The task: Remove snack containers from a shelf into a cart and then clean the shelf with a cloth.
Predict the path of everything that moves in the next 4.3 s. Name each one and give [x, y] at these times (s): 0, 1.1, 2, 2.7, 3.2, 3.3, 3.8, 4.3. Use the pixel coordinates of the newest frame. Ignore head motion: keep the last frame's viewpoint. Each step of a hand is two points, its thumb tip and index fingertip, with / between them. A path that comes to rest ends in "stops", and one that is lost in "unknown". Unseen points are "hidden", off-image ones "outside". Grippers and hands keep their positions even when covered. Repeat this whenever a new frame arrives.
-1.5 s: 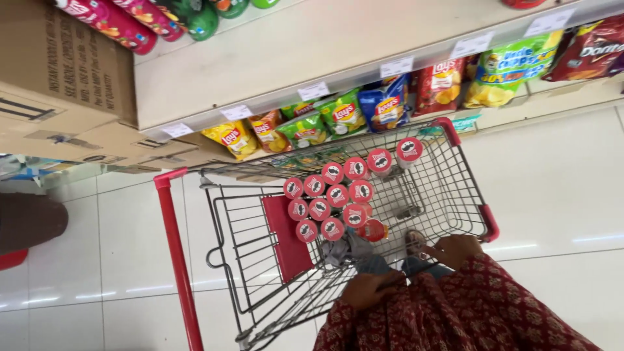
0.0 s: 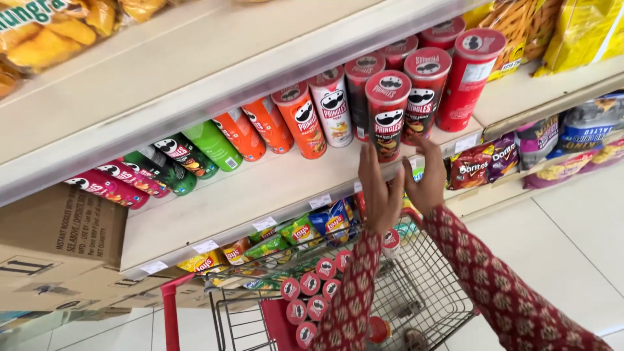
black Hot Chilli Pringles can: [388, 117] [411, 275] [406, 270] [397, 251] hidden hidden hidden hidden
black Hot Chilli Pringles can: [424, 95] [424, 95] [424, 95] [424, 95] [424, 95] [424, 95] [409, 103] [431, 137]
dark Pringles can with red lid: [390, 239] [390, 239] [390, 239] [376, 252] hidden hidden hidden hidden
left hand: [402, 170]/[370, 145] [405, 271]/[397, 271] [397, 277]/[390, 269] [383, 259]/[386, 247] [394, 267]/[386, 239] [396, 259]/[391, 237] [410, 161]/[399, 138] [416, 187]/[395, 151]
right hand: [403, 159]/[416, 136] [410, 288]/[421, 266] [413, 269]/[425, 260] [400, 255]/[396, 240] [402, 249]/[395, 229] [403, 248]/[398, 231] [416, 157]/[431, 129] [439, 167]/[447, 136]

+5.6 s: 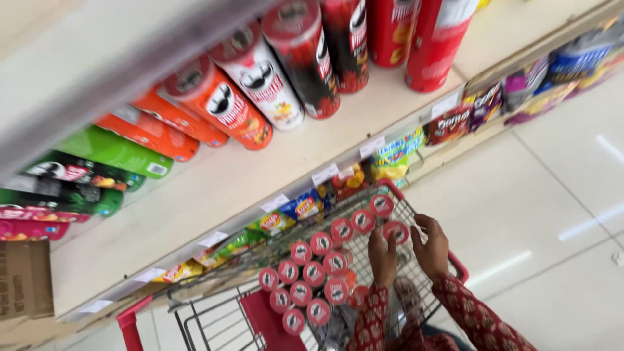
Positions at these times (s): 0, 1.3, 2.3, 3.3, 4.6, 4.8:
red Pringles can: [438, 41] [404, 254] [417, 272] stops
black and red Pringles can: [304, 59] [304, 59] [304, 59] [365, 184] [398, 262] [398, 262]
left hand: [393, 233]/[383, 225] [386, 256]/[390, 250] [376, 216]/[370, 203] [360, 207]/[335, 160] [378, 224]/[377, 215] [372, 163]/[368, 151]
right hand: [413, 227]/[419, 216] [414, 257]/[414, 239] [389, 207]/[382, 189] [393, 211]/[393, 148] [403, 213]/[403, 201] [396, 143]/[397, 125]

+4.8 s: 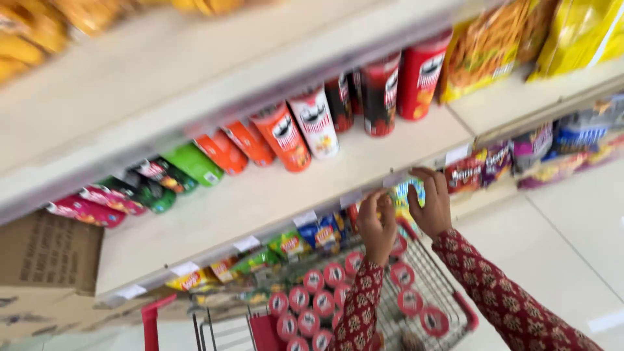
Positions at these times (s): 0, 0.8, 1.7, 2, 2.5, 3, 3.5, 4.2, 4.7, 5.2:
black and red Pringles can: [380, 95] [379, 227] [385, 292] [384, 290] [384, 290] [376, 283] [376, 283] [376, 283] [376, 283] [373, 288]
white Pizza Pringles can: [315, 122] [315, 122] [315, 122] [315, 122] [315, 122] [315, 122] [309, 117] [338, 258] [356, 310] [358, 311]
left hand: [389, 201]/[386, 191] [365, 273]/[350, 218] [383, 294]/[376, 284] [381, 294]/[377, 285] [383, 294]/[378, 285] [373, 277]/[358, 265] [321, 131]/[296, 118] [350, 276]/[322, 252] [372, 312]/[345, 299] [376, 314]/[349, 303]
right hand: [410, 186]/[411, 171] [401, 269]/[404, 214] [391, 297]/[384, 280] [391, 299]/[384, 278] [388, 302]/[386, 279] [384, 268]/[379, 257] [326, 124]/[335, 95] [375, 291]/[369, 250] [386, 307]/[378, 293] [378, 310]/[366, 291]

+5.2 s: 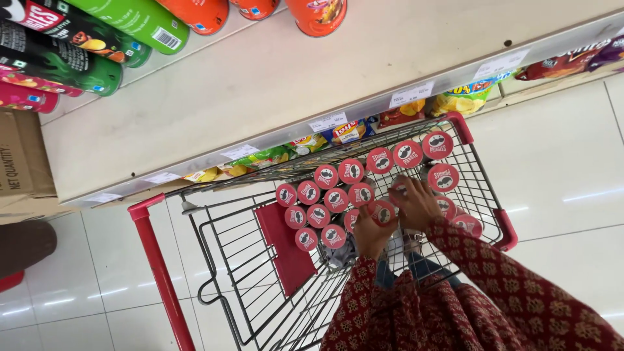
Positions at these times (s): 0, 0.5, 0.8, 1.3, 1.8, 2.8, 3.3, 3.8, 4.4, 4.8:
black and red Pringles can: [402, 188] [406, 203] [404, 222] [409, 233] [411, 233] [420, 258] stops
white Pizza Pringles can: [382, 213] [382, 209] [389, 193] [405, 177] [407, 178] [417, 179] [423, 180] stops
orange Pringles can: [317, 16] [317, 16] [317, 16] [317, 16] [317, 16] [317, 16] [317, 16] outside [407, 180] [398, 189]
left hand: [400, 216]/[371, 199] [399, 210]/[369, 198] [406, 196]/[376, 186] [417, 185]/[391, 168] [422, 187]/[388, 168] [408, 158]/[394, 141] outside outside [355, 235]/[359, 152] [378, 193]/[389, 193]
right hand: [400, 207]/[391, 188] [404, 217]/[403, 191] [403, 231]/[407, 200] [408, 237]/[398, 220] [407, 243]/[405, 228] [396, 182]/[399, 163] outside outside [382, 197]/[397, 141] [392, 210]/[401, 179]

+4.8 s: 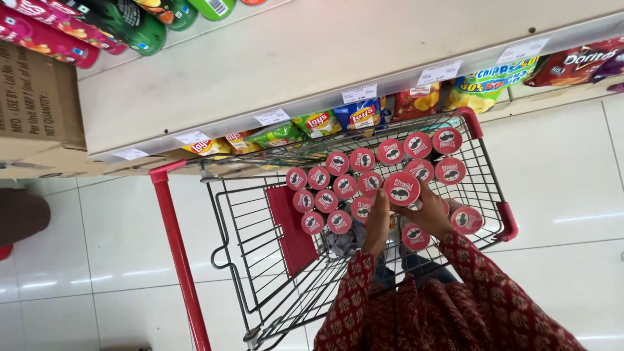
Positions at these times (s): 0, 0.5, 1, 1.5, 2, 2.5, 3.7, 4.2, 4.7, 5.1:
orange Pringles can: hidden hidden hidden outside [353, 111] [399, 228] [392, 215] stops
orange Pringles can: outside outside outside outside outside outside outside outside [344, 170] [385, 230]
left hand: [381, 193]/[390, 196] [389, 199]/[382, 190] [381, 138]/[377, 124] outside [347, 91]/[316, 32] [397, 228]/[391, 210] [357, 126]/[355, 111] outside [340, 214]/[321, 129] [380, 246]/[373, 218]
right hand: [394, 209]/[404, 181] [406, 205]/[403, 178] [423, 129]/[418, 112] outside [348, 106]/[367, 19] [396, 244]/[408, 209] [406, 107]/[412, 96] [293, 14]/outside [355, 148]/[385, 100] [391, 245]/[407, 217]

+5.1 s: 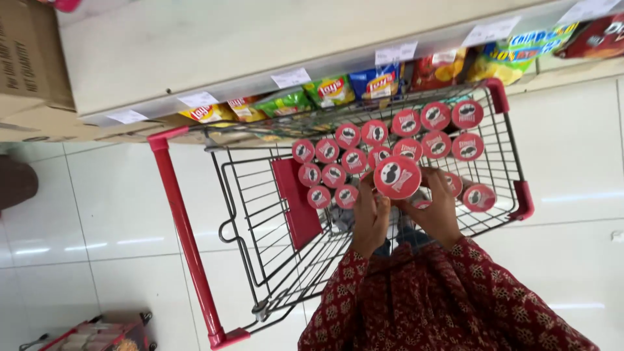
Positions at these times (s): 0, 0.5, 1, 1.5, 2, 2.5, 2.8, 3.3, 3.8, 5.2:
black and red Pringles can: [449, 184] [449, 184] [449, 184] [449, 184] [439, 172] [446, 174] [449, 175] [454, 178] [452, 177] [422, 183]
orange Pringles can: [397, 179] [395, 210] [402, 201] [412, 191] [408, 193] [394, 199] [394, 211] [433, 182] [425, 174] [393, 181]
left hand: [386, 200]/[378, 171] [393, 204]/[385, 194] [400, 200]/[392, 190] [405, 192]/[398, 190] [399, 192]/[393, 188] [384, 199]/[383, 190] [379, 209]/[382, 197] [421, 176]/[421, 167] [420, 174]/[419, 158] [389, 263]/[385, 249]
right hand: [395, 200]/[414, 171] [399, 220]/[401, 191] [407, 216]/[406, 184] [412, 208]/[417, 175] [420, 202]/[414, 166] [442, 189]/[436, 168] [444, 190]/[444, 157] [440, 189]/[451, 161] [443, 188]/[450, 163] [401, 230]/[408, 228]

